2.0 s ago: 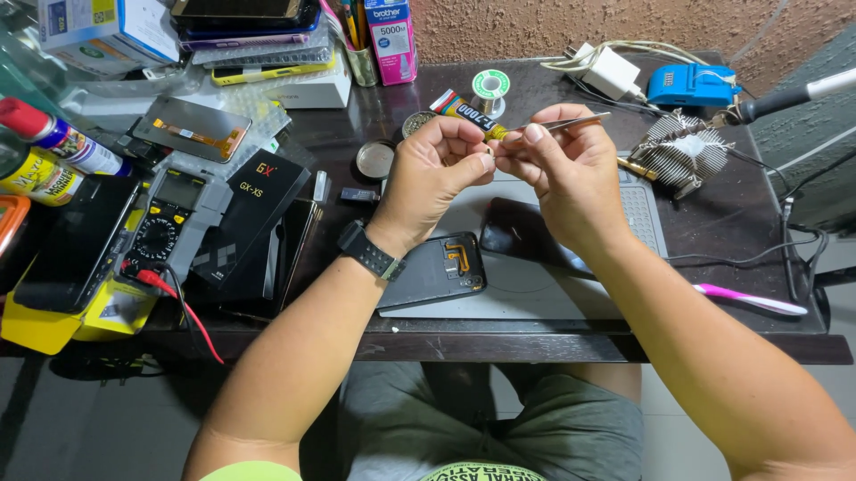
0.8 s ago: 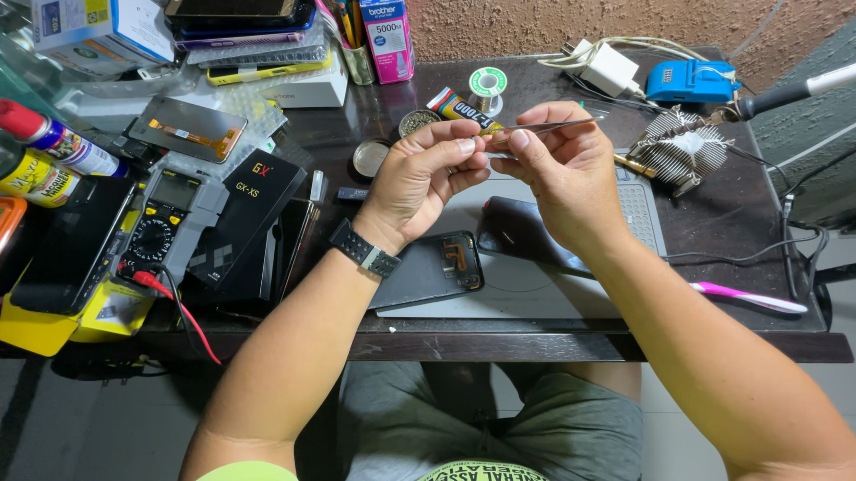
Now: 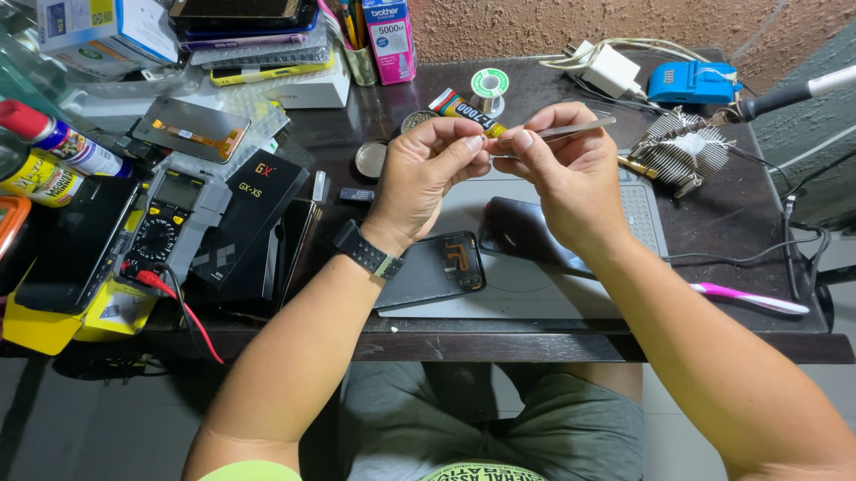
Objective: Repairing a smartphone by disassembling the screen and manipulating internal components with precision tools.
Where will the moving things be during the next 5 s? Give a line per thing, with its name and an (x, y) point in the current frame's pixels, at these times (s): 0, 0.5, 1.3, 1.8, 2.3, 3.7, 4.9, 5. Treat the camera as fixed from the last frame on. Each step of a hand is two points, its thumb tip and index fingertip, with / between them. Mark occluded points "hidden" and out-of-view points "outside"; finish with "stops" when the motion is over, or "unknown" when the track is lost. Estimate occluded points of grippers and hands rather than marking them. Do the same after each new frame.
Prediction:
metal tweezers: (558, 131) (547, 139) (545, 132) (544, 132) (559, 137) (531, 137) stops
tiny thin phone component: (491, 155) (495, 149) (497, 154) (496, 154) (486, 136) (475, 126) stops
left hand: (477, 139)/(479, 128) (496, 148)/(485, 129) (496, 158)/(494, 145) (492, 157)/(492, 147) (481, 141)/(481, 134) (468, 132)/(470, 133) stops
right hand: (518, 131)/(529, 124) (505, 145)/(507, 144) (501, 149)/(500, 153) (500, 151)/(498, 150) (522, 141)/(534, 127) (501, 124)/(510, 127) stops

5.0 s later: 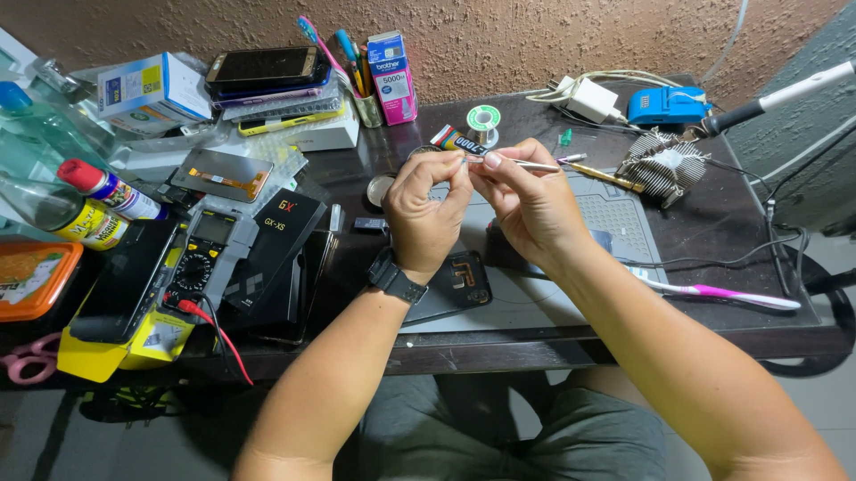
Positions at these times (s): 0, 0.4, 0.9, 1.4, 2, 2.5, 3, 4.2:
metal tweezers: (519, 164) (526, 159) (531, 157) (532, 157) (532, 160) (532, 161) (526, 163) (534, 154)
right hand: (489, 155)/(498, 156) (495, 152)/(505, 153) (501, 150)/(509, 148) (498, 154)/(506, 151) (497, 155)/(506, 154) (495, 156)/(504, 154) (494, 159)/(504, 158) (506, 148)/(502, 137)

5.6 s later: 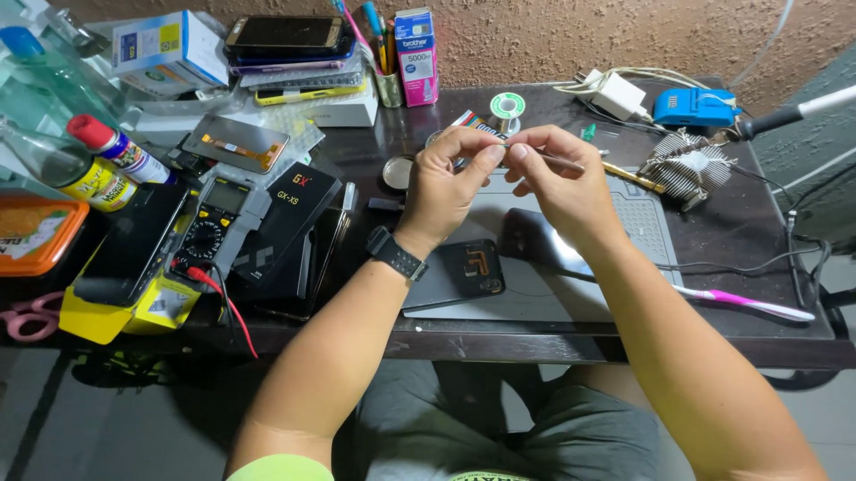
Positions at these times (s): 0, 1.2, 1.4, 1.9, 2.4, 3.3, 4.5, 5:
metal tweezers: (548, 158) (555, 160) (556, 161) (563, 151) (565, 140) (550, 144) (558, 146) (559, 148)
right hand: (512, 146)/(506, 143) (513, 153)/(511, 164) (512, 151)/(511, 162) (522, 145)/(518, 130) (528, 144)/(515, 137) (507, 174)/(504, 158) (527, 142)/(533, 142) (527, 143)/(534, 144)

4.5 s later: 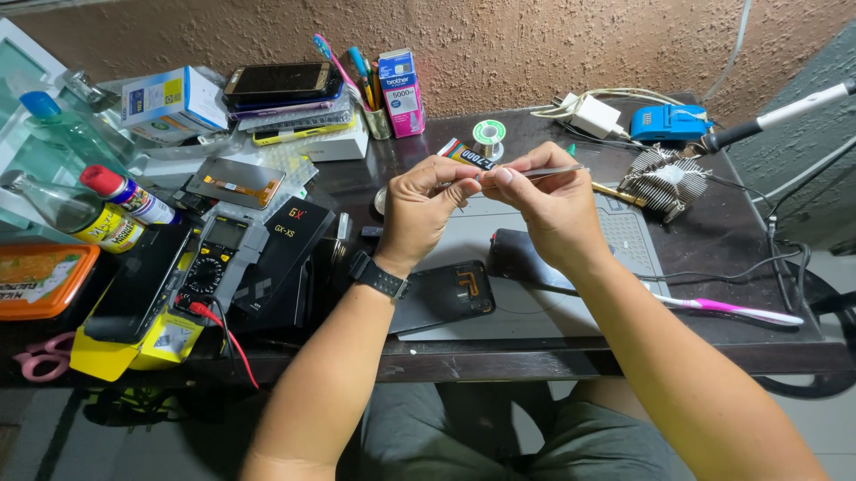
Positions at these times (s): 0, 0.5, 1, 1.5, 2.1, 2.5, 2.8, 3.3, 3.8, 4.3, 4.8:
metal tweezers: (532, 172) (533, 173) (537, 172) (537, 175) (540, 172) (538, 173) (538, 175) (546, 171) (514, 169) (525, 202) (527, 214)
tiny thin phone component: (479, 178) (479, 179) (479, 178) (478, 179) (478, 179) (476, 179) (476, 181) (464, 180) (467, 184) (469, 189) (474, 194)
left hand: (483, 180)/(479, 170) (484, 181)/(478, 171) (484, 181)/(478, 171) (484, 181)/(477, 173) (484, 183)/(476, 175) (481, 184)/(474, 174) (481, 183)/(473, 174) (463, 179)/(463, 172) (460, 175)/(464, 167) (473, 178)/(476, 181) (477, 185)/(485, 196)
right hand: (502, 170)/(509, 169) (502, 171)/(510, 171) (498, 172)/(508, 171) (497, 176)/(507, 175) (497, 177)/(506, 175) (497, 175)/(506, 175) (497, 177)/(504, 177) (507, 172)/(514, 174) (518, 197)/(532, 193) (546, 219)/(554, 208) (485, 197)/(478, 195)

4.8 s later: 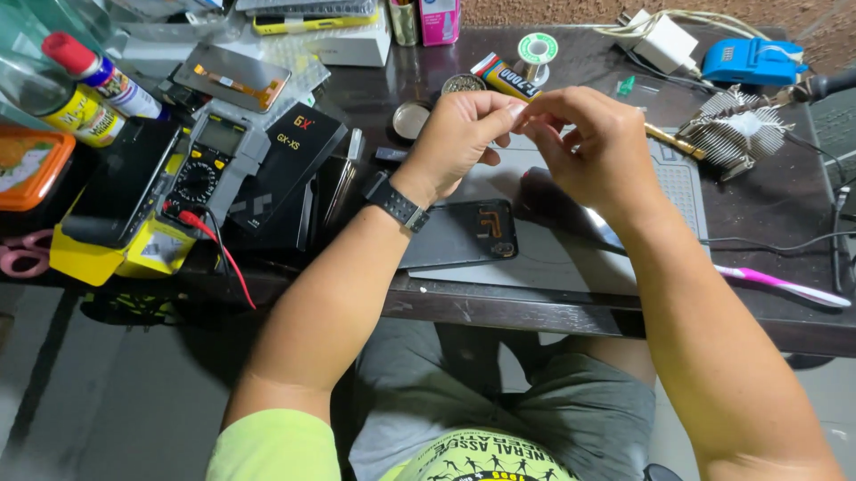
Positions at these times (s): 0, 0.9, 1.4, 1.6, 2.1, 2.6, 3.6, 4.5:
metal tweezers: (574, 146) (583, 174) stops
black phone housing with orange flex cable: (456, 234) (456, 234) (456, 234) (456, 234) (451, 232) (451, 233) (447, 211) (459, 216)
tiny thin phone component: (519, 118) (495, 184) (508, 166) (521, 157) (520, 159) (518, 158) (538, 239) (536, 259)
left hand: (523, 107)/(530, 122) (501, 82)/(460, 108) (415, 162)/(426, 145) (420, 236)/(420, 195) (445, 267)/(434, 207) (447, 267)/(434, 208) (420, 242)/(405, 236) (432, 235)/(419, 234)
right hand: (534, 122)/(527, 118) (506, 177)/(501, 182) (525, 163)/(515, 164) (539, 151)/(527, 153) (535, 155)/(527, 157) (530, 157)/(524, 159) (551, 237)/(542, 227) (537, 261)/(545, 241)

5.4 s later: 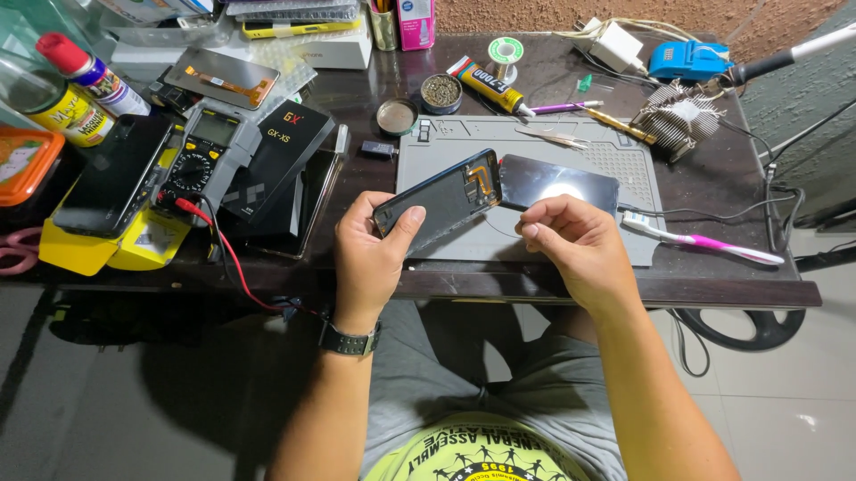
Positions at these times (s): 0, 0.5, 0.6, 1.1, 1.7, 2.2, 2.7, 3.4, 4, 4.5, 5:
tiny thin phone component: (519, 226) (521, 222) (520, 222) (511, 223) (495, 216) (505, 209) (474, 225) hidden hidden hidden hidden
left hand: (420, 209)/(404, 211) (418, 209)/(404, 211) (419, 209)/(405, 212) (418, 208)/(406, 210) (405, 201)/(399, 198) (407, 202)/(401, 198) (419, 203)/(418, 191) (418, 207)/(419, 197) (417, 207)/(422, 195) stops
right hand: (524, 226)/(524, 214) (528, 222)/(525, 216) (526, 222)/(522, 214) (516, 224)/(511, 219) (503, 218)/(499, 217) (522, 210)/(516, 211) (479, 219)/(473, 223) (473, 214)/(473, 221) (461, 220)/(460, 227) (467, 224)/(462, 237) (464, 230)/(454, 236)

